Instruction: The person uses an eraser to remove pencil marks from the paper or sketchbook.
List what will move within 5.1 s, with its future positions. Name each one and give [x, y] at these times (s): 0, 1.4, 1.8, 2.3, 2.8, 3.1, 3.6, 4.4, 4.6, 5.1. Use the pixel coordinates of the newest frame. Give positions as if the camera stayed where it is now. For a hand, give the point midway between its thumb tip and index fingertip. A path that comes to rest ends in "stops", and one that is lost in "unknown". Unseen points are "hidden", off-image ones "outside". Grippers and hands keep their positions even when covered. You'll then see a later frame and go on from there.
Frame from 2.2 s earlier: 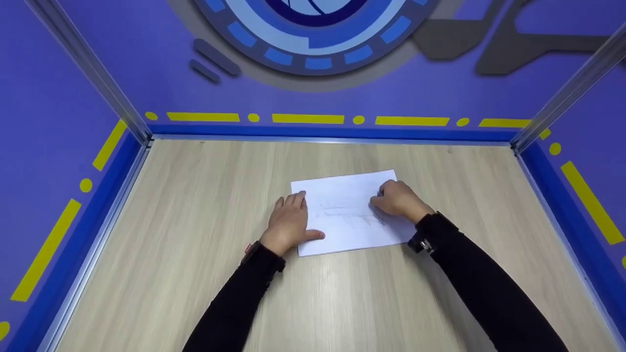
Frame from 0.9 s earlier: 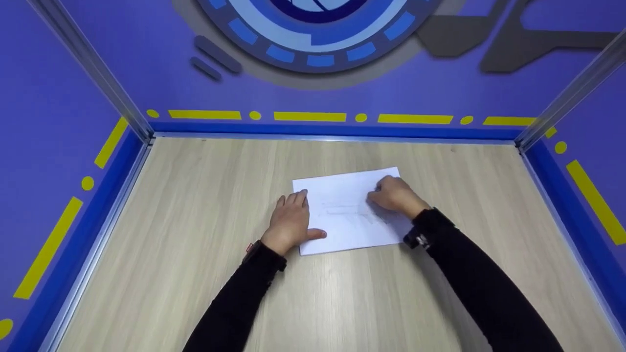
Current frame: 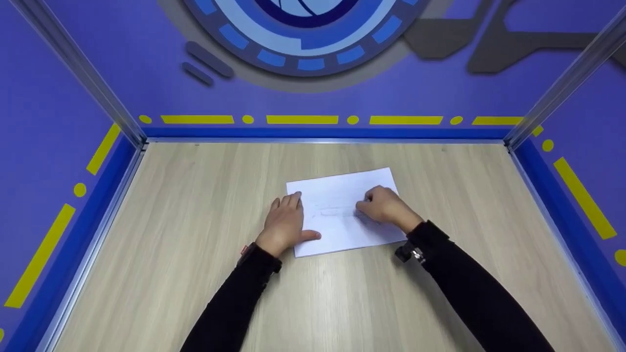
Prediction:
small blue and black eraser: [367, 199] [400, 206] [403, 206] [377, 210] [332, 213] [343, 212] [403, 209] [376, 209] [351, 212] [325, 209]
right hand: [368, 211] [398, 217] [401, 216] [377, 221] [336, 224] [347, 224] [402, 220] [378, 221] [355, 222] [330, 220]

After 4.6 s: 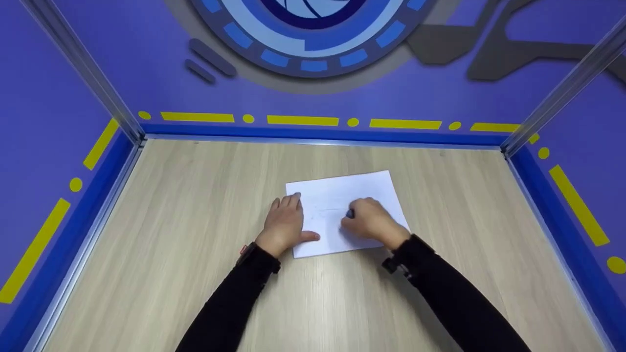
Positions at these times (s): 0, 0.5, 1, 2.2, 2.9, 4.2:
small blue and black eraser: [350, 213] [324, 210] [379, 209] [343, 210] [318, 202] [315, 215]
right hand: [354, 224] [329, 222] [380, 220] [345, 220] [323, 210] [320, 223]

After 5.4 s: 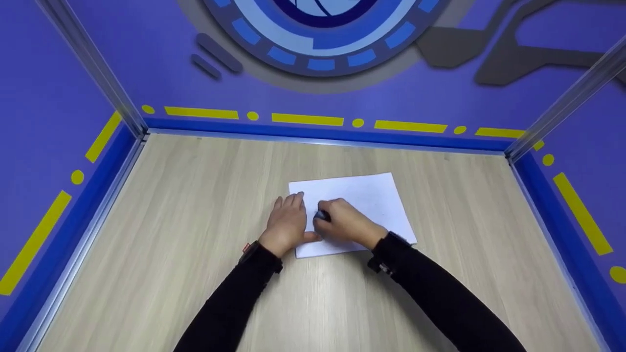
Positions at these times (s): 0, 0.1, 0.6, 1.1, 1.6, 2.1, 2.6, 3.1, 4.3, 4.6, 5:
small blue and black eraser: [321, 215] [319, 216] [323, 194] [330, 195] [320, 219] [320, 199] [327, 190] [321, 216] [363, 176] [358, 208] [345, 221]
right hand: [324, 223] [322, 223] [328, 202] [329, 204] [324, 226] [323, 205] [328, 198] [323, 223] [363, 185] [360, 215] [351, 227]

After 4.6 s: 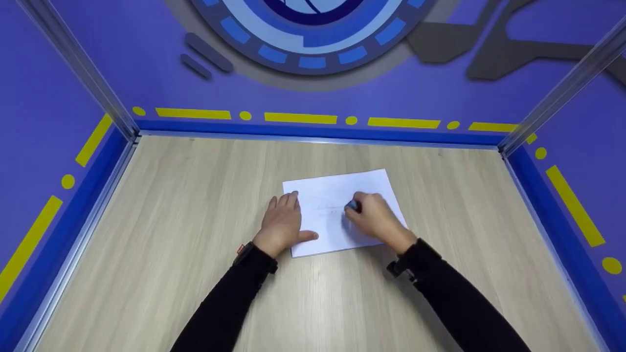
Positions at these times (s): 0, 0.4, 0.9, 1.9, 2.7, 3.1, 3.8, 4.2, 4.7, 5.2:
small blue and black eraser: [352, 205] [339, 219] [390, 210] [334, 210] [344, 202] [387, 201] [350, 197] [311, 201] [338, 198] [390, 200]
right hand: [355, 213] [346, 225] [392, 219] [339, 220] [348, 211] [388, 212] [353, 208] [316, 211] [342, 210] [391, 211]

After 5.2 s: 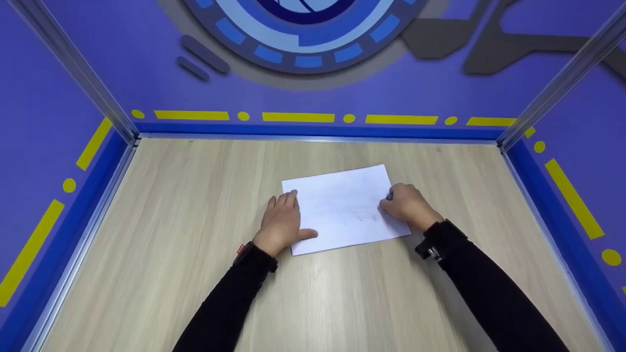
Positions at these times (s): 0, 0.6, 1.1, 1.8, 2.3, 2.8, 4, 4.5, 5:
small blue and black eraser: [389, 197] [357, 206] [316, 211] [377, 204] [391, 205] [344, 218] [398, 209] [375, 211] [336, 222]
right hand: [390, 208] [359, 215] [321, 222] [380, 216] [391, 216] [350, 226] [399, 219] [377, 222] [342, 231]

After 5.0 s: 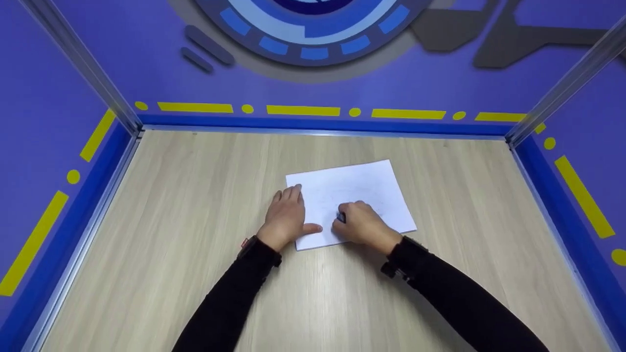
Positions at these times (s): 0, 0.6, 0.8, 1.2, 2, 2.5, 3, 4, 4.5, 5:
small blue and black eraser: [340, 217] [380, 212] [398, 210] [400, 208] [348, 208] [390, 202] [405, 201] [346, 210] [376, 208] [405, 207]
right hand: [346, 227] [384, 221] [401, 219] [401, 217] [353, 218] [392, 213] [406, 211] [351, 220] [378, 219] [406, 218]

